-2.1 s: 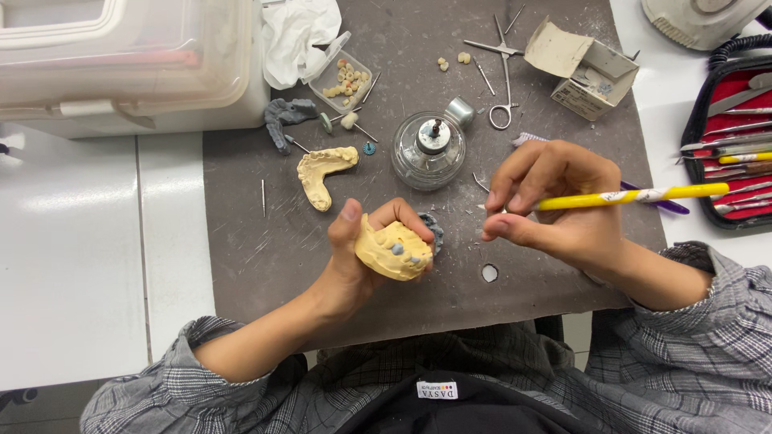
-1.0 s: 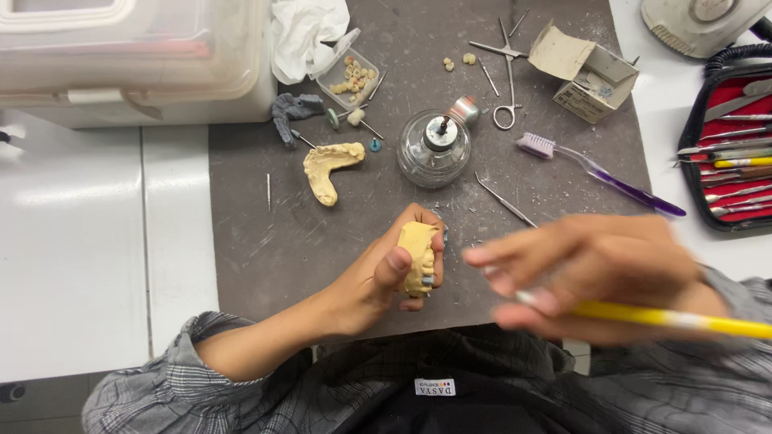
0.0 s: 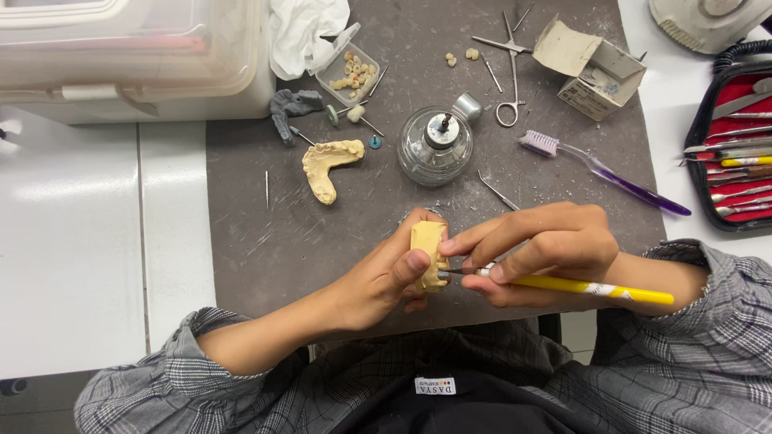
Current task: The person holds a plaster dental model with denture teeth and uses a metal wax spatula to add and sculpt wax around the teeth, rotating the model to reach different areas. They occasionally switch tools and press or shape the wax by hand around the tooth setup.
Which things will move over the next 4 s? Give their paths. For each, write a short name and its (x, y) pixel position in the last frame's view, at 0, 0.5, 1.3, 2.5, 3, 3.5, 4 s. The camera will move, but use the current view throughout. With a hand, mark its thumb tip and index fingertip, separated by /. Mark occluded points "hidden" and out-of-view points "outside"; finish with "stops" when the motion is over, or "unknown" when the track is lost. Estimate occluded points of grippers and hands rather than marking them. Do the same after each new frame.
yellow-handled wax carving tool: (560, 285) (557, 290) (554, 305) (561, 312) (557, 316) (565, 312) (542, 311)
left hand: (415, 253)/(445, 244) (417, 253)/(444, 243) (413, 252)/(447, 257) (419, 252)/(437, 258) (427, 249)/(436, 251) (414, 249)/(439, 254) (418, 247)/(445, 245)
right hand: (476, 284)/(494, 271) (471, 286)/(490, 276) (491, 299)/(484, 290) (493, 311)/(489, 299) (479, 299)/(499, 292) (482, 302)/(492, 297) (472, 279)/(510, 289)

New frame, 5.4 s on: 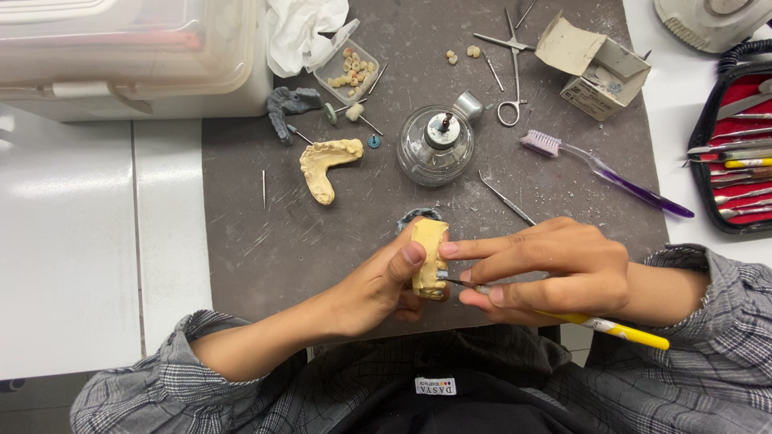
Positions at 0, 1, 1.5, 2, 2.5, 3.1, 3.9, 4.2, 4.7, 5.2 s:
yellow plaster dental model with blue wax teeth: (429, 258) (429, 260) (429, 264) (429, 264) (418, 267) (439, 276) stops
yellow-handled wax carving tool: (556, 311) (555, 309) (562, 310) (549, 312) (558, 310) (539, 311) (522, 317) (521, 317) (531, 322) (530, 324)
left hand: (410, 240)/(450, 247) (405, 236)/(457, 247) (403, 234)/(452, 269) (407, 228)/(449, 290) (398, 213)/(455, 289) (415, 220)/(465, 275) (416, 224)/(463, 276) (417, 223)/(462, 270) (416, 221)/(459, 280) (417, 227)/(468, 267)
right hand: (471, 298)/(492, 291) (467, 299)/(489, 293) (472, 304)/(493, 297) (467, 301)/(475, 294) (469, 310)/(492, 296) (477, 300)/(487, 284) (463, 309)/(464, 282) (464, 305)/(464, 283) (464, 302)/(479, 290) (453, 298)/(503, 292)

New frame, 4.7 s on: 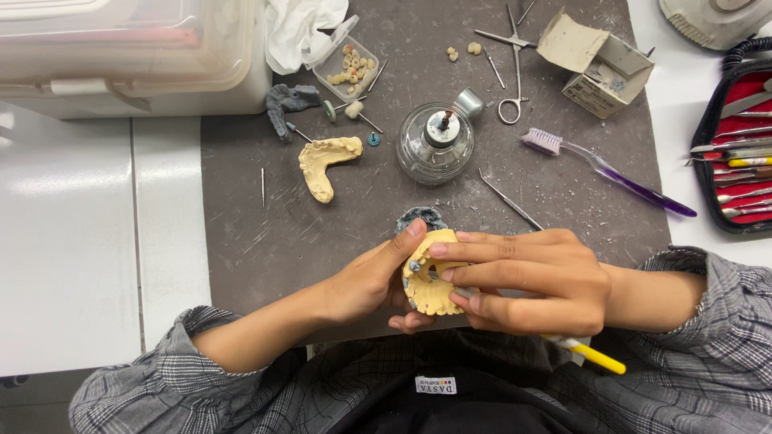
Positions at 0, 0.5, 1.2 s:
left hand: (415, 220)/(458, 279) (416, 225)/(467, 267) (417, 227)/(470, 261)
right hand: (462, 301)/(477, 290) (451, 297)/(502, 292) (443, 288)/(499, 293)

